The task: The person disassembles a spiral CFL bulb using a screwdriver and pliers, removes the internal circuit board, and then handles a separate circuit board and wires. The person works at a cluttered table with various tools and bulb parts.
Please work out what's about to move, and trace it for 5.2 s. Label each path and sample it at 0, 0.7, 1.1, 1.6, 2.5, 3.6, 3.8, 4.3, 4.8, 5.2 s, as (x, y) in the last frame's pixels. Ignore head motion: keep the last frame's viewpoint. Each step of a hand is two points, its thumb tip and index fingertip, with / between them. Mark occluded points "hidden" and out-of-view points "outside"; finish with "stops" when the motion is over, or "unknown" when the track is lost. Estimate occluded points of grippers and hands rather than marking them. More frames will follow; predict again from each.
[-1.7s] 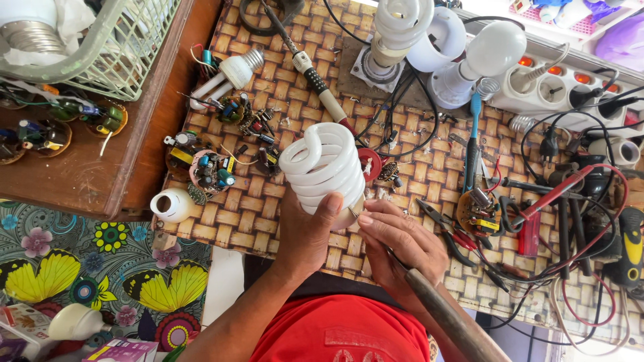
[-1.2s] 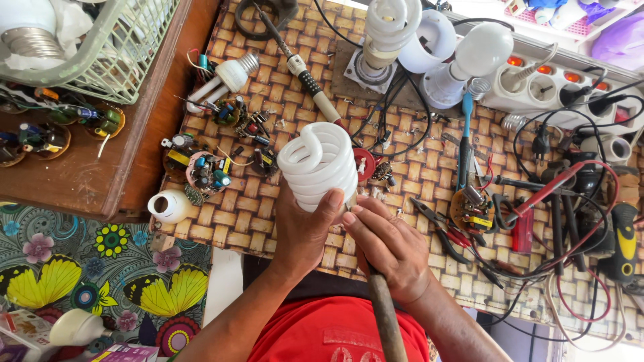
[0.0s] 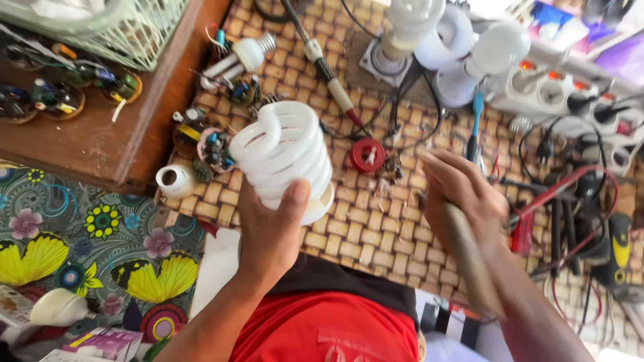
white spiral CFL bulb with cream collar: (284, 161) (319, 151) (333, 171) (351, 176) (354, 176) (358, 160) (350, 157) (319, 153) (286, 157) outside
wooden-handled knife: (468, 251) (509, 265) (400, 248) (419, 229) (507, 201) (477, 169) (491, 144) (387, 141) (389, 155) (389, 155)
left hand: (306, 183)/(268, 146) (311, 167)/(336, 137) (320, 156)/(364, 163) (309, 200)/(345, 224) (374, 189)/(348, 139) (389, 170)/(354, 125) (385, 182)/(347, 121) (361, 188)/(314, 115) (314, 177)/(271, 110) unknown
right hand: (435, 175)/(422, 162) (394, 204)/(386, 193) (371, 204)/(357, 182) (391, 156)/(387, 147) (407, 177)/(404, 168) (383, 154)/(387, 149) (412, 135)/(407, 133) (415, 190)/(417, 162) (324, 211)/(337, 113) (0, 14)/outside

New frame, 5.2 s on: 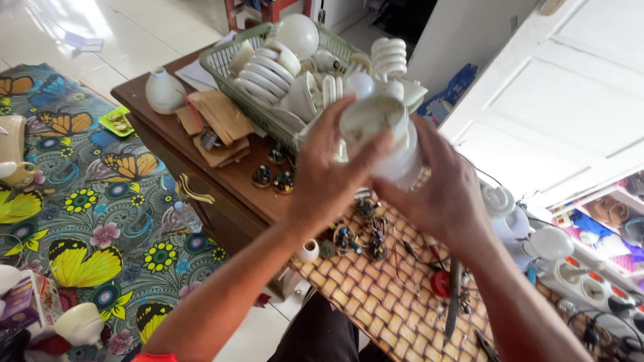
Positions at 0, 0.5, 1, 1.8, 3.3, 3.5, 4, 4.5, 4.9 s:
white spiral CFL bulb with cream collar: (382, 141) (332, 14) (323, 33) hidden hidden hidden hidden hidden hidden
white spiral CFL bulb with brown-stained base: (266, 74) (266, 74) (274, 56) (287, 36) (437, 320) (447, 325) (462, 326) (455, 323) (459, 329)
black-handled pliers: hidden hidden hidden hidden (510, 354) (510, 354) outside (515, 350) (510, 352)
left hand: (386, 144)/(367, 104) (295, 40)/(277, 29) (301, 74)/(280, 42) (311, 45)/(274, 5) (451, 302)/(449, 296) (464, 309)/(463, 304) (468, 297)/(471, 304) (474, 307)/(473, 307) (480, 315)/(479, 312)
right hand: (371, 182)/(405, 115) (314, 39)/(346, 20) (306, 59)/(345, 38) (331, 73)/(346, 44) (505, 357)/(506, 354) outside (535, 360)/(534, 347) outside/(529, 319) (506, 353)/(522, 350)

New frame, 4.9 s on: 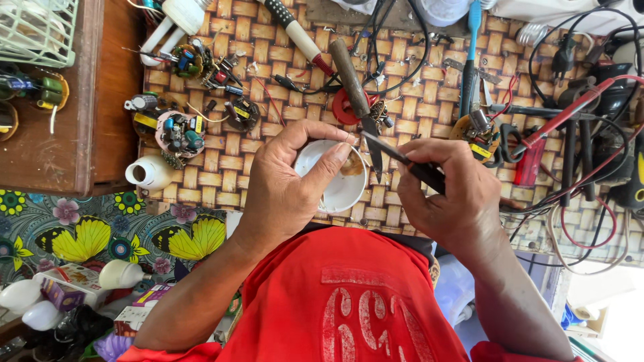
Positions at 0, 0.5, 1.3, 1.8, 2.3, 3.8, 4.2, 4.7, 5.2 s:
white spiral CFL bulb with brown-stained base: (330, 176) (333, 177) (335, 180) (340, 180) (343, 171) (338, 182) (340, 183) (336, 201) (343, 151)
black-handled pliers: (408, 163) (400, 160) (404, 162) (399, 165) (398, 155) (407, 155) (401, 162) (494, 106) (409, 149)
left hand: (345, 148)/(345, 142) (349, 152)/(350, 146) (350, 160)/(354, 146) (355, 160)/(357, 145) (356, 144)/(359, 135) (363, 157)/(362, 140) (367, 159)/(368, 145) (371, 183)/(371, 169) (332, 116)/(356, 111)
right hand: (405, 164)/(418, 156) (395, 159)/(417, 171) (392, 161)/(407, 165) (392, 165)/(414, 176) (395, 158)/(412, 172) (395, 156)/(406, 162) (393, 161)/(415, 173) (482, 109)/(481, 152) (349, 181)/(386, 173)

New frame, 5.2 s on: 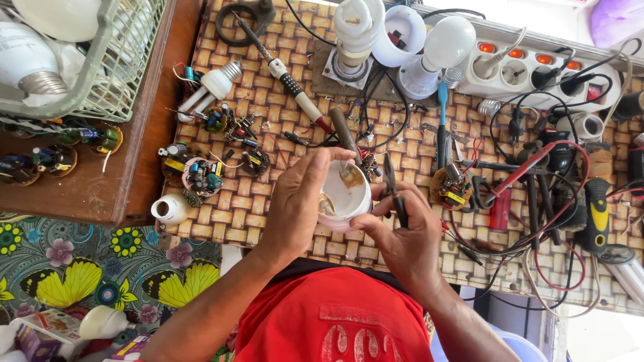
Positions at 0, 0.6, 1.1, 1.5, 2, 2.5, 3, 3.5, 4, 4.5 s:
white spiral CFL bulb with brown-stained base: (342, 194) (342, 193) (346, 194) (355, 204) (394, 212) (386, 201) (333, 174) (298, 164) (307, 147) (312, 149)
black-handled pliers: (394, 193) (395, 176) (395, 185) (386, 173) stops
round circuit board with capacitor and red wires: (452, 187) (452, 187) (452, 187) (452, 187) (452, 187) (463, 189) (455, 192) (424, 194) (417, 194) (382, 200)
left hand: (334, 166)/(353, 163) (356, 224)/(344, 149) (376, 210)/(332, 166) (381, 216)/(351, 166) (430, 251)/(399, 175) (422, 233)/(391, 167) (358, 173)/(332, 134) (312, 140)/(281, 118) (328, 149)/(284, 111) (373, 192)/(390, 168)
right hand: (347, 219)/(377, 213) (366, 204)/(382, 205) (389, 194)/(403, 199) (400, 216)/(407, 209) (446, 205)/(480, 173) (446, 204)/(478, 167) (472, 217)/(456, 166) (462, 206)/(413, 162) (443, 209)/(414, 163) (373, 243)/(403, 171)

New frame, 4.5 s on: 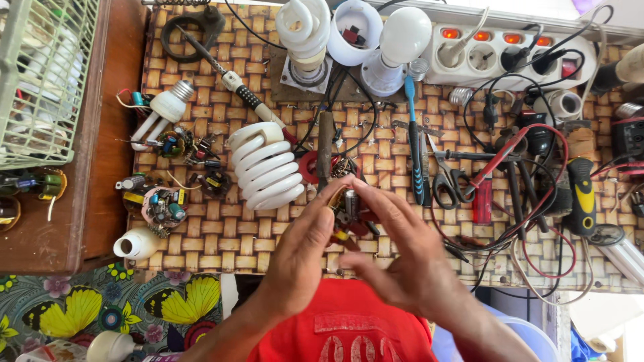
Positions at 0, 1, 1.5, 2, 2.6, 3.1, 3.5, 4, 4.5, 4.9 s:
white spiral CFL bulb with brown-stained base: (266, 166) (266, 166) (266, 166) (266, 166) (266, 166) (266, 166) (270, 163) (253, 180) (234, 201) (263, 210)
round circuit board with capacitor and red wires: (344, 214) (341, 236) (340, 228) (337, 221) (350, 222) (381, 206) (386, 209) (356, 224) (331, 210) (345, 200)
left hand: (325, 213)/(350, 179) (331, 214)/(365, 205) (328, 213)/(360, 203) (322, 208)/(351, 192) (332, 226)/(356, 187) (254, 176)/(214, 143) (291, 140)/(248, 120) (262, 175)/(231, 138) (257, 224)/(192, 178) (274, 231)/(228, 183)
right hand: (336, 263)/(359, 184) (364, 233)/(359, 209) (358, 231)/(369, 210) (353, 225)/(366, 221) (328, 267)/(372, 200) (359, 224)/(397, 187) (364, 221)/(404, 186) (337, 253)/(362, 192) (311, 234)/(324, 185) (313, 235)/(324, 171)

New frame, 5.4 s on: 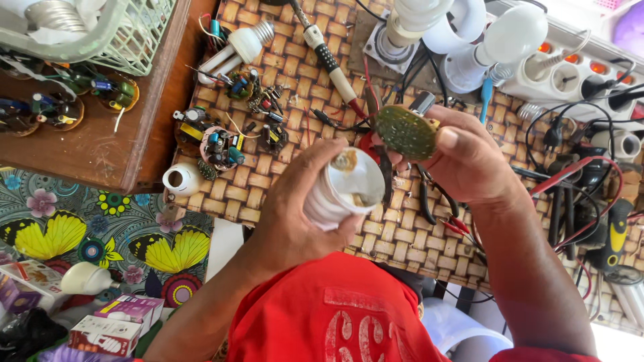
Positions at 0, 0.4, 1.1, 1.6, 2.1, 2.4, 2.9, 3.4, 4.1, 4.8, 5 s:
white spiral CFL bulb with brown-stained base: (345, 187) (356, 232) (391, 234) (385, 242) (374, 254) (374, 241) (365, 231) (363, 247) (310, 224) (360, 227) (388, 225)
round circuit board with capacitor and red wires: (406, 132) (409, 158) (445, 146) (440, 160) (441, 156) (438, 170) (418, 160) (413, 161) (355, 169) (378, 163) (378, 163)
left hand: (357, 214)/(339, 146) (372, 265)/(359, 185) (410, 269)/(405, 187) (395, 251)/(403, 182) (377, 269)/(395, 191) (386, 267)/(387, 188) (384, 258)/(374, 185) (367, 268)/(371, 196) (313, 252)/(298, 158) (372, 253)/(355, 176) (404, 254)/(393, 183)
right hand: (439, 138)/(400, 136) (452, 151)/(379, 144) (480, 130)/(410, 127) (476, 155)/(404, 132) (476, 160)/(404, 136) (472, 167)/(394, 140) (452, 167)/(394, 154) (439, 169)/(396, 167) (326, 184)/(354, 153) (397, 187)/(404, 179) (453, 178)/(459, 175)

